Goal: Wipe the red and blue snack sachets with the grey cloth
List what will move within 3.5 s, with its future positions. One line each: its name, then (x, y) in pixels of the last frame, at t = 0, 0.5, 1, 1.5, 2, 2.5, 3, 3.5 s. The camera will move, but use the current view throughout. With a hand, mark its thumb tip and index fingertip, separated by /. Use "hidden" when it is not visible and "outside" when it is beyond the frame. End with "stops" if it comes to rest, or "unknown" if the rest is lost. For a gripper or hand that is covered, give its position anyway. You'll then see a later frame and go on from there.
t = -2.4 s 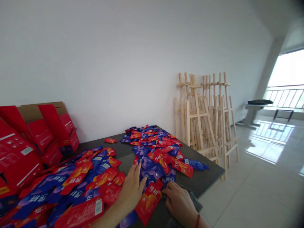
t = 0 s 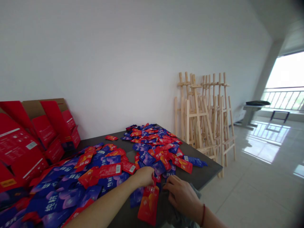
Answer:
grey cloth: (185, 206) (173, 189) (178, 200) (176, 198) (169, 209) (184, 199) (183, 206) (197, 201)
red snack sachet: (149, 203) (125, 195) (139, 188) (130, 191) (143, 212) (150, 207) (153, 203) (155, 205)
blue snack sachet: (136, 197) (136, 197) (136, 197) (139, 203) (145, 187) stops
left hand: (151, 187)/(153, 180) (117, 193)/(110, 196) (128, 194)/(124, 198) (119, 190)/(115, 196) (136, 209)/(137, 215) (144, 210)/(142, 221) (145, 207)/outside (144, 208)/outside
right hand: (172, 193)/(164, 192) (144, 214)/(138, 203) (161, 196)/(151, 187) (147, 219)/(144, 210) (161, 187)/(155, 183) (167, 204)/(162, 193) (154, 219)/(151, 209) (172, 205)/(165, 193)

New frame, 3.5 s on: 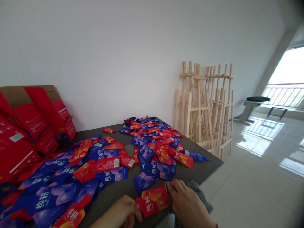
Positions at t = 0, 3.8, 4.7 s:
grey cloth: (197, 196) (175, 192) (187, 186)
red snack sachet: (154, 200) (92, 186) (96, 190)
blue snack sachet: (144, 182) (144, 182) (145, 194)
left hand: (143, 203)/(140, 222) (82, 179)/(84, 177) (138, 195)/(144, 182)
right hand: (172, 200)/(165, 187) (173, 181)/(167, 178) (172, 190)/(163, 184)

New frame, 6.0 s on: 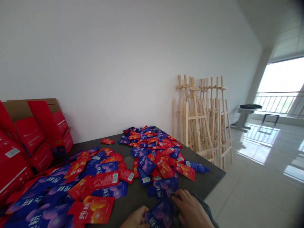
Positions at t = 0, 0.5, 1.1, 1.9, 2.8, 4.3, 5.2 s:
grey cloth: (202, 208) (191, 213) (205, 210) (200, 214) (199, 202) (195, 206) (200, 206)
blue snack sachet: (160, 215) (154, 220) (163, 209) (165, 214) hidden (104, 209) (104, 209)
blue snack sachet: (164, 187) (164, 187) (164, 187) (164, 187) (164, 187) (160, 208) (160, 208)
left hand: outside/(150, 221) (155, 223)/(150, 223) (148, 218)/(152, 222) (154, 225)/outside unknown
right hand: (183, 214)/(171, 200) (163, 224)/(153, 213) (185, 203)/(172, 189) (184, 214)/(172, 203) (183, 190)/(178, 186) (181, 207)/(170, 193) (185, 203)/(175, 195)

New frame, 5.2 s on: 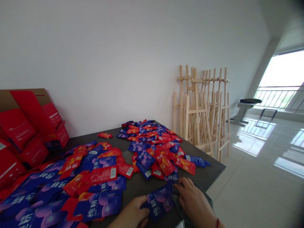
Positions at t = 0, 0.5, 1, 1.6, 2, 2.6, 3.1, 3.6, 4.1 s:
grey cloth: (199, 199) (188, 198) (196, 195) (188, 198) (191, 202) (188, 203) (201, 194) (196, 190) (196, 192)
blue snack sachet: (160, 202) (159, 195) (159, 199) (156, 209) (159, 213) (152, 211) (117, 192) (113, 192) (110, 192)
blue snack sachet: (172, 177) (172, 177) (172, 177) (172, 177) (172, 177) (172, 177) (172, 177) (172, 177) (171, 189)
left hand: (150, 214)/(156, 203) (151, 210)/(156, 202) (151, 210)/(154, 203) (147, 214)/(154, 212) (145, 212)/(148, 212) (140, 206)/(144, 212) (88, 197)/(103, 194) (143, 160)/(151, 153) (156, 189)/(159, 186)
right hand: (184, 196)/(175, 189) (157, 221)/(154, 219) (187, 204)/(175, 200) (164, 213)/(157, 211) (177, 203)/(170, 202) (156, 215)/(157, 213) (184, 190)/(177, 188) (179, 188)/(173, 186) (179, 188)/(173, 187)

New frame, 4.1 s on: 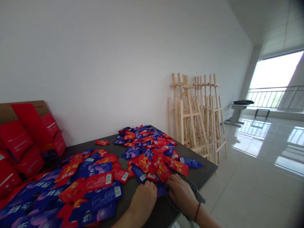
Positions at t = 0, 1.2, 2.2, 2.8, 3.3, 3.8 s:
grey cloth: (189, 193) (179, 196) (189, 197) (176, 196) (177, 194) (183, 198)
blue snack sachet: (161, 189) (144, 203) (152, 206) (155, 196) (157, 197) (149, 206)
left hand: (151, 193)/(154, 190) (142, 210)/(143, 206) (144, 206)/(143, 202) (145, 202)/(147, 204) (145, 202)/(148, 204) (138, 210)/(144, 213)
right hand: (173, 191)/(167, 190) (157, 213)/(148, 208) (175, 199)/(165, 192) (176, 185)/(169, 178) (175, 182)/(169, 176) (163, 204)/(156, 202)

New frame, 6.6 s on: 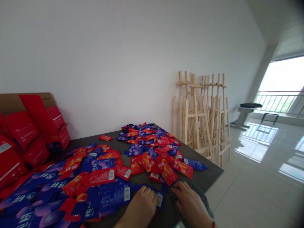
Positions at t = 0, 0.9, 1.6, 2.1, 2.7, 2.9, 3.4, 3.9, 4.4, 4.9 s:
grey cloth: (199, 198) (185, 205) (193, 202) (187, 207) (185, 203) (184, 202) (192, 203) (186, 203) (185, 202) (189, 205)
blue snack sachet: (150, 194) (153, 198) (153, 212) (151, 210) (150, 215) (149, 216) (153, 211) (149, 214) (148, 215) (148, 204)
left hand: (156, 204)/(157, 200) (147, 204)/(145, 210) (143, 223)/(147, 220) (146, 220)/(146, 216) (144, 223)/(146, 216) (143, 224)/(146, 217) (145, 222)/(147, 217) (145, 221)/(146, 218) (146, 220)/(147, 217) (138, 205)/(137, 210)
right hand: (182, 201)/(171, 193) (183, 197)/(174, 186) (174, 204)/(163, 196) (156, 225)/(156, 225) (164, 209)/(154, 206) (162, 214)/(149, 209) (171, 205)/(162, 199) (161, 211)/(154, 206) (159, 211)/(152, 205) (174, 201)/(164, 193)

